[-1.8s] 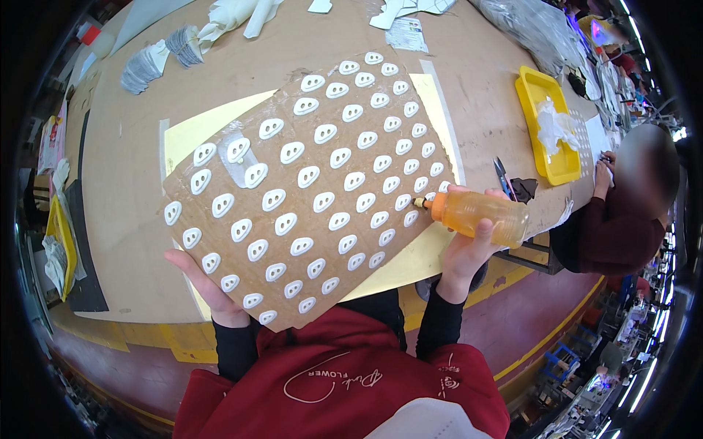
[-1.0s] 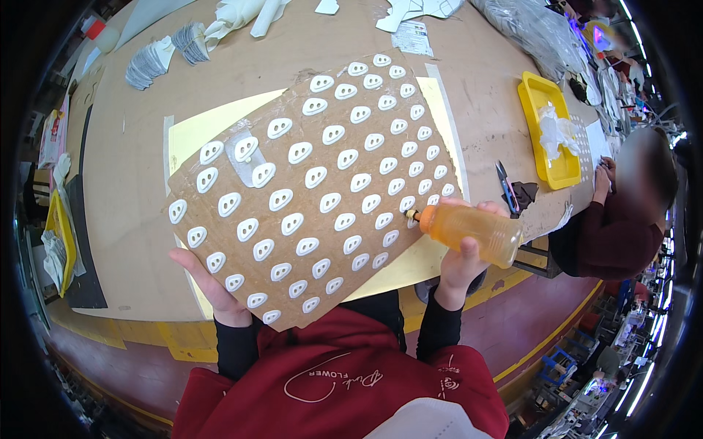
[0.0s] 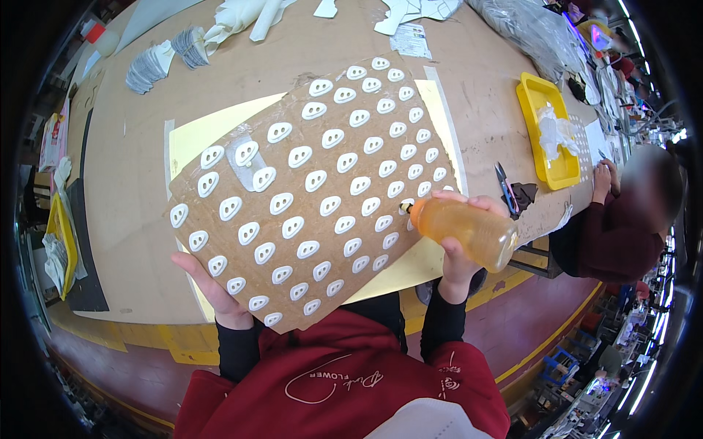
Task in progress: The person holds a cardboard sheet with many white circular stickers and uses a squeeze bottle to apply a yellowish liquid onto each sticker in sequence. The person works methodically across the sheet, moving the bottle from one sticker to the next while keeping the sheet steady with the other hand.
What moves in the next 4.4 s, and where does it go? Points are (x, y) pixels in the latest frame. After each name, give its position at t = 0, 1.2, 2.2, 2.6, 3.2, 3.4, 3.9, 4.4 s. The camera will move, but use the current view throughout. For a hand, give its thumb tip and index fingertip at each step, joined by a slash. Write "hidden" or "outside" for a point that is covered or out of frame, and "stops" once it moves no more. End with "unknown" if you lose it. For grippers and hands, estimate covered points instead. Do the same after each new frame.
orange-capped squeeze bottle of yellowish liquid: (461, 229) (490, 207) (467, 210) (460, 218) (469, 210) (471, 210) (470, 205) (457, 219)
right hand: (430, 247)/(478, 200) (524, 190)/(478, 172) (469, 217)/(482, 181) (451, 228)/(478, 186) (464, 213)/(487, 181) (470, 209)/(490, 181) (474, 207)/(489, 176) (430, 234)/(474, 187)

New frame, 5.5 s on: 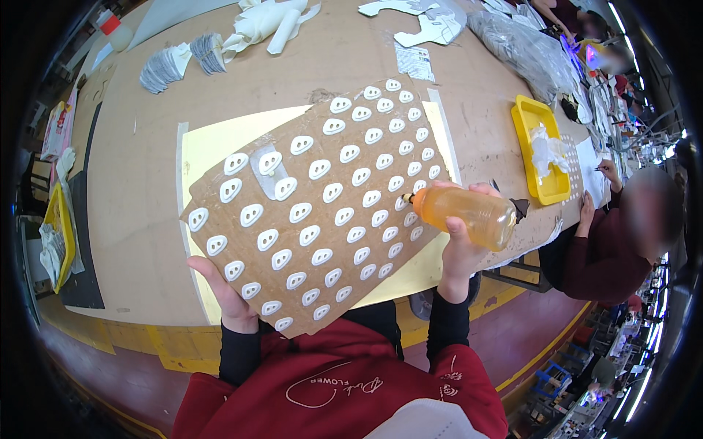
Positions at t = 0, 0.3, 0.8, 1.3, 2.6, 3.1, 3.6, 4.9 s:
orange-capped squeeze bottle of yellowish liquid: (462, 214) (466, 209) (459, 183) (479, 185) (450, 196) (456, 177) (462, 173) (460, 169)
right hand: (439, 216)/(478, 187) (446, 207)/(480, 184) (453, 179)/(456, 166) (497, 180)/(486, 158) (416, 204)/(458, 166) (431, 178)/(459, 151) (445, 170)/(468, 149) (456, 164)/(472, 144)

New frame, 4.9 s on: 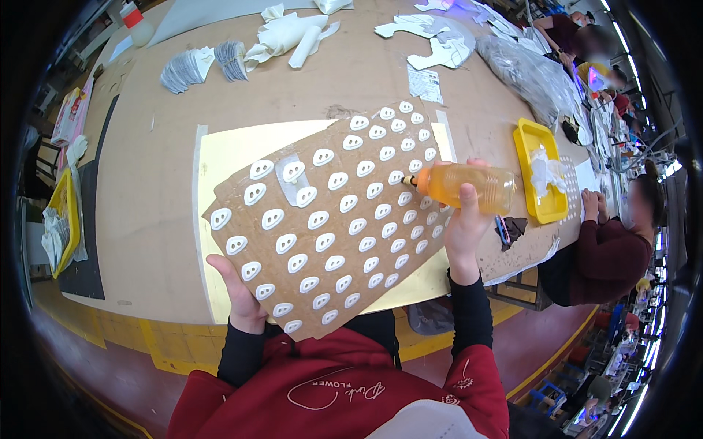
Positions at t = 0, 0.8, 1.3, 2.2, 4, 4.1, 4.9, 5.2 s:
orange-capped squeeze bottle of yellowish liquid: (464, 187) (448, 192) (451, 182) (460, 169) (450, 179) (450, 178) (459, 151) (463, 150)
right hand: (461, 182)/(476, 164) (424, 194)/(455, 162) (426, 183)/(458, 152) (453, 161)/(462, 148) (430, 182)/(458, 150) (429, 181)/(457, 148) (443, 148)/(469, 123) (451, 145)/(470, 125)

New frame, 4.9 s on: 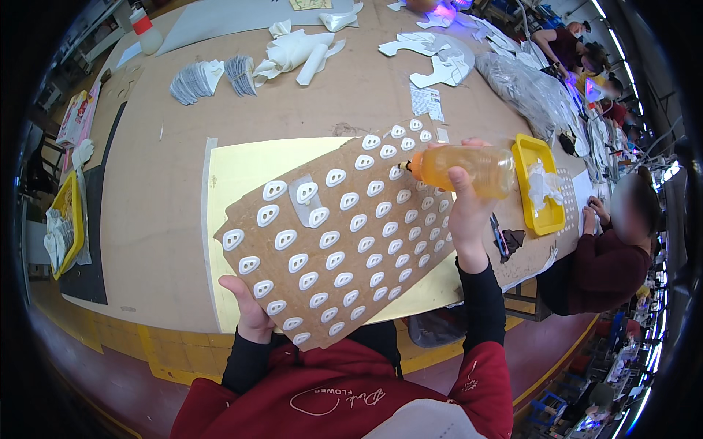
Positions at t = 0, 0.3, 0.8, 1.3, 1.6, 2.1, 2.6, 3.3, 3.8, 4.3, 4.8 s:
orange-capped squeeze bottle of yellowish liquid: (461, 169) (465, 168) (456, 158) (491, 160) (468, 166) (460, 176) (458, 168) (468, 154) (463, 155) (511, 226) (468, 280)
right hand: (447, 166)/(471, 142) (454, 163)/(472, 145) (447, 153)/(451, 146) (517, 150)/(490, 136) (478, 161)/(479, 141) (457, 180)/(470, 152) (437, 170)/(467, 138) (456, 146)/(475, 128) (457, 147)/(468, 129) (541, 227)/(507, 197) (477, 287)/(475, 258)

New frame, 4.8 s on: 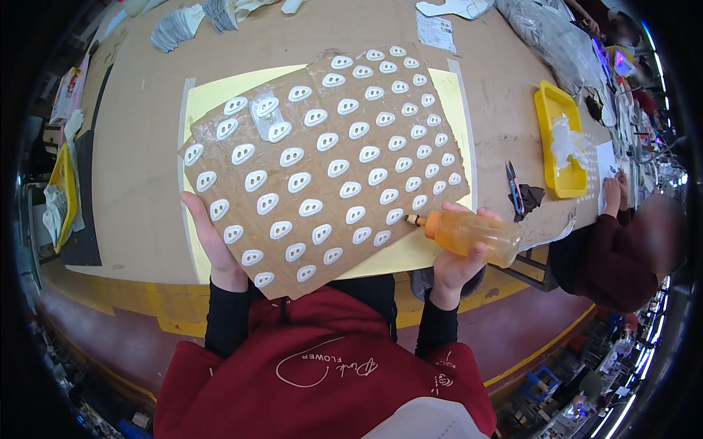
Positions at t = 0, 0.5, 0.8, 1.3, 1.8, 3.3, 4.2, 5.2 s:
orange-capped squeeze bottle of yellowish liquid: (471, 235) (459, 243) (449, 252) (442, 250) (441, 253) (478, 210) (456, 230) (437, 237)
right hand: (481, 246)/(483, 210) (456, 258)/(472, 217) (435, 276)/(464, 228) (417, 276)/(459, 225) (415, 276)/(458, 228) (495, 216)/(488, 185) (445, 240)/(477, 206) (409, 251)/(456, 209)

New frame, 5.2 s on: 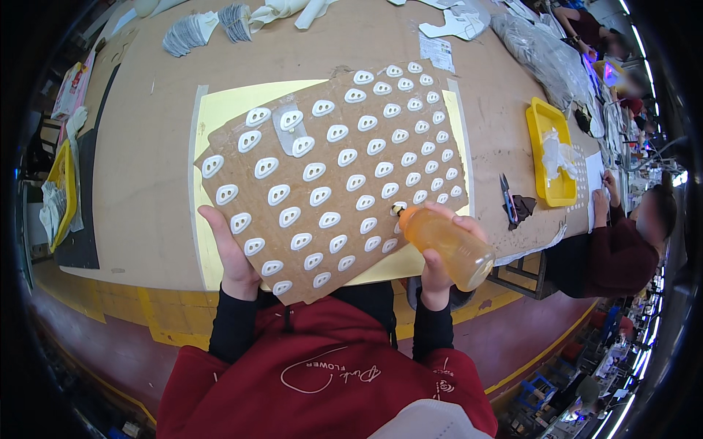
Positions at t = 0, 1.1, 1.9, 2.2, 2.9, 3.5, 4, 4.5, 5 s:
orange-capped squeeze bottle of yellowish liquid: (445, 244) (464, 227) (466, 214) (460, 216) (448, 229) (441, 225) (457, 213) (454, 203) (462, 205)
right hand: (421, 257)/(461, 218) (448, 227)/(478, 202) (479, 218)/(481, 189) (462, 220)/(475, 191) (436, 241)/(463, 204) (415, 242)/(458, 198) (436, 215)/(472, 186) (435, 204)/(465, 175) (473, 213)/(479, 180)

